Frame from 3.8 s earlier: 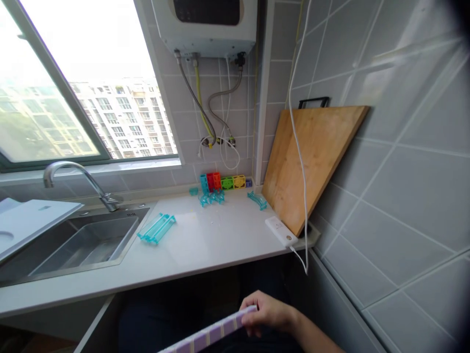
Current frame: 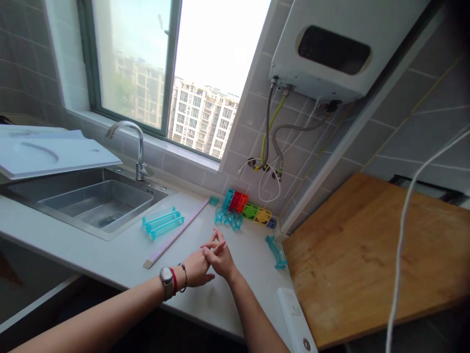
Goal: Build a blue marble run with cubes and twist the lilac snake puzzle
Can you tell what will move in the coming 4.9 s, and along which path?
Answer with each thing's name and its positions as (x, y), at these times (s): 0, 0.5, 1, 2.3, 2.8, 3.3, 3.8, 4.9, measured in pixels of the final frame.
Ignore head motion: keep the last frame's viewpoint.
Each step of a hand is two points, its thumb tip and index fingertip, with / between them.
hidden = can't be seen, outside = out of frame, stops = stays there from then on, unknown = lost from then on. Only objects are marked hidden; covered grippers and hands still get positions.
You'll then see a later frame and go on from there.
wavy blue track piece: (275, 253) (275, 253) (275, 253) (228, 254) (231, 262) (231, 262) (236, 247) (229, 242)
wavy blue track piece: (279, 251) (279, 251) (279, 251) (279, 251) (246, 243) (209, 220) stops
left hand: (213, 275)/(225, 240) (236, 241)/(234, 243) (236, 239)/(227, 245) (219, 217)/(229, 231) (230, 227)/(232, 237) (225, 220)/(230, 234) (222, 220)/(228, 234) (227, 221)/(226, 227)
right hand: (205, 249)/(202, 245) (244, 214)/(242, 217) (268, 238)/(272, 235) (231, 245)/(233, 242) (246, 242)/(252, 242) (236, 245)/(242, 243) (235, 230)/(240, 230) (229, 228)/(234, 225)

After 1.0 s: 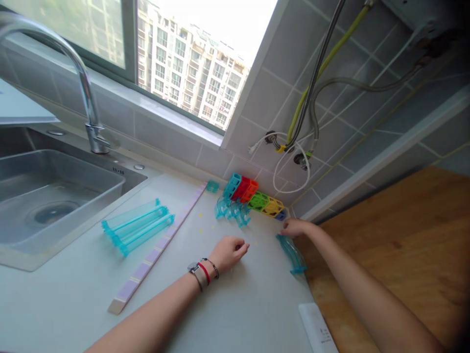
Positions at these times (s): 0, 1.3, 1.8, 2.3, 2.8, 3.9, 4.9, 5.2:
wavy blue track piece: (290, 255) (240, 269) (242, 276) (242, 276) (248, 255) stops
wavy blue track piece: (296, 253) (296, 253) (267, 250) (270, 246) stops
curved blue track piece: (225, 210) (225, 210) (225, 210) (225, 210) (225, 210) (225, 210) (227, 234) (229, 238)
left hand: (248, 246)/(236, 254) (225, 216)/(237, 232) (241, 230)/(241, 241) (233, 221)/(239, 237) (230, 221)/(236, 238) (239, 224)/(234, 229) (228, 214)/(229, 222) (235, 220)/(232, 222)
right hand: (280, 235)/(285, 232) (245, 258)/(245, 251) (257, 244)/(263, 242) (249, 252)/(253, 247) (245, 231)/(249, 228) (240, 233)/(243, 225) (247, 224)/(254, 221) (241, 217)/(242, 224)

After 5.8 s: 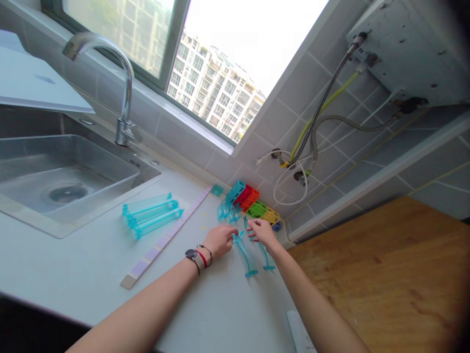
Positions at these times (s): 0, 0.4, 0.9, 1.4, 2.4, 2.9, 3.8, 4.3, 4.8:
curved blue track piece: (235, 237) (227, 228) (220, 228) (214, 229) stops
curved blue track piece: (234, 216) (234, 216) (230, 221) (242, 227) (224, 253) (228, 268) (220, 271) stops
curved blue track piece: (223, 211) (223, 211) (223, 211) (223, 211) (223, 211) (223, 211) (225, 205) (227, 206) (243, 290)
left hand: (230, 236)/(238, 236) (222, 230)/(226, 233) (225, 226)/(231, 226) (242, 226)/(241, 224) (232, 254)/(232, 246) (228, 276)/(232, 264) (221, 209)/(218, 205) (226, 209)/(221, 208) (241, 301)/(227, 299)
right hand: (247, 221)/(247, 225) (243, 217)/(242, 219) (233, 216)/(234, 214) (248, 236)/(247, 230) (264, 267)/(259, 261) (267, 268)/(262, 262) (250, 271)/(246, 265) (251, 270)/(245, 264) (258, 275)/(238, 267)

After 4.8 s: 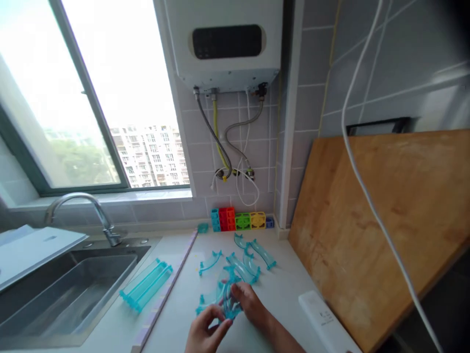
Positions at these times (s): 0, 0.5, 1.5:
curved blue track piece: (230, 305) (236, 296) (239, 294)
left hand: (228, 316)/(220, 321) (213, 317)/(208, 327) (195, 307)/(190, 298)
right hand: (231, 285)/(222, 287) (227, 296)/(231, 284) (241, 280)/(239, 279)

